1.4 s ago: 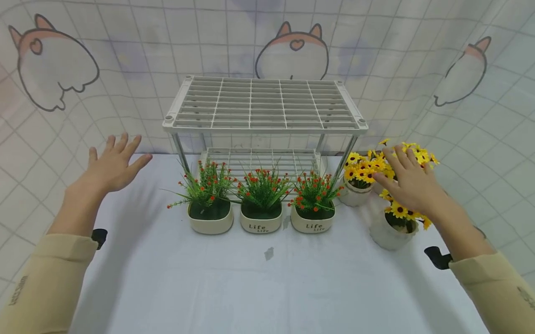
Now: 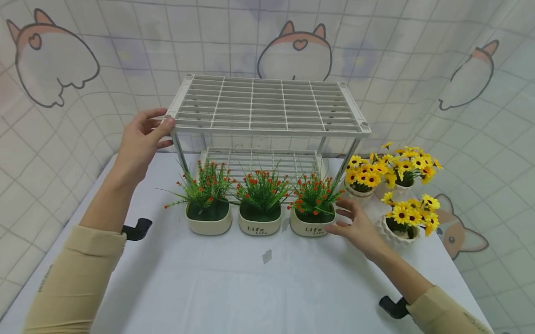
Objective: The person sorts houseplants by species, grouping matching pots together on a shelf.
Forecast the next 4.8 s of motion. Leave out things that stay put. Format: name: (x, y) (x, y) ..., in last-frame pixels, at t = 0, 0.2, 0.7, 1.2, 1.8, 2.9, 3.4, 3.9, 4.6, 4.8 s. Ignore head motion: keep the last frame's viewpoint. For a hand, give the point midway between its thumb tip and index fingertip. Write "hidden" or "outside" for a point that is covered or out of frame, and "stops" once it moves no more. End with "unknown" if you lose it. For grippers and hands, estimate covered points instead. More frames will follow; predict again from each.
cream "Life" pot with red flowers: (313, 212) (313, 212) (313, 212) (314, 212) (325, 204) (312, 177) (307, 128) (288, 96) (262, 84) (254, 82)
right hand: (329, 211) (327, 211) (321, 208) (322, 210) (334, 204) (322, 178) (319, 133) (301, 106) (276, 94) (269, 91)

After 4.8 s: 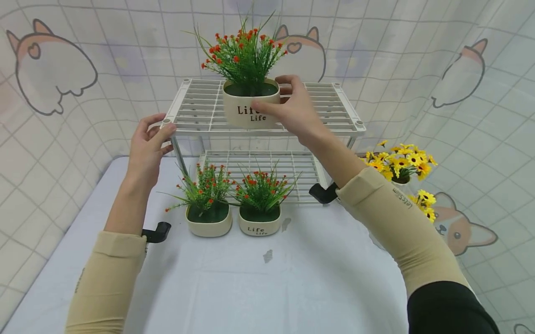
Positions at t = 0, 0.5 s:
cream "Life" pot with red flowers: (250, 84) (231, 79)
right hand: (265, 94) (246, 89)

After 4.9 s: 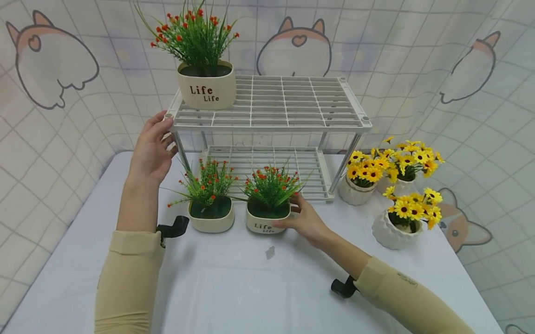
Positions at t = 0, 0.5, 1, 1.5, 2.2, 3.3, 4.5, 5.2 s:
cream "Life" pot with red flowers: (269, 207) (283, 199) (291, 191) (290, 175) (288, 132) (287, 79) (280, 69) (279, 70)
right hand: (279, 206) (293, 200) (302, 192) (303, 176) (301, 134) (301, 88) (294, 80) (288, 112)

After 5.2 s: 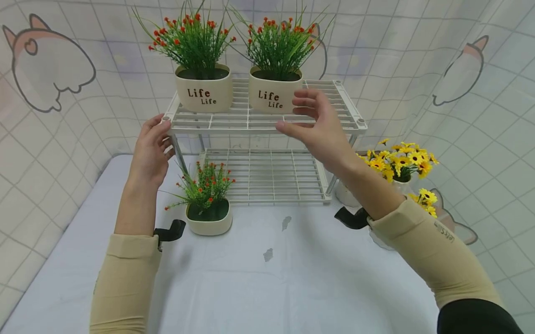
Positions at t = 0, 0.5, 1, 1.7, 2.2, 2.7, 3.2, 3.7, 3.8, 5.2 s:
plain cream pot with red flowers: (208, 211) (208, 211) (208, 211) (208, 211) (208, 209) (213, 210) (225, 212) (241, 215) (244, 216) (304, 185)
right hand: (285, 114) (266, 165) (241, 204) (226, 210) (219, 208) (224, 209) (236, 210) (252, 214) (255, 215) (317, 189)

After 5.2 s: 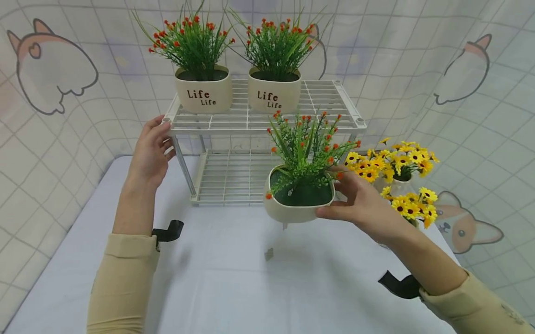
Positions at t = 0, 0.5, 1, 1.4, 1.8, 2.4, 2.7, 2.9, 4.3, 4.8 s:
plain cream pot with red flowers: (303, 185) (321, 157) (335, 125) (341, 98) (343, 82) (336, 78) (334, 74) stops
right hand: (316, 189) (334, 163) (347, 135) (353, 108) (355, 89) (349, 83) (348, 80) (347, 80) (381, 145) (376, 197)

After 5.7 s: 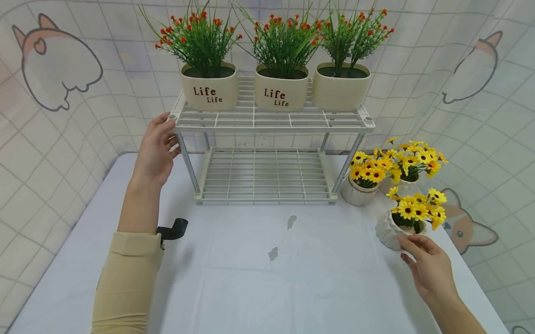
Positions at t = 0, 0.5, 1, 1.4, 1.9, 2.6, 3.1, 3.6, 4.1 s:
white ribbed pot with yellow daisies: (405, 222) (405, 222) (405, 222) (404, 222) (405, 222) (396, 222) (364, 216) (320, 201) (296, 187)
right hand: (394, 230) (408, 229) (404, 221) (402, 220) (402, 221) (394, 220) (363, 217) (321, 201) (299, 189)

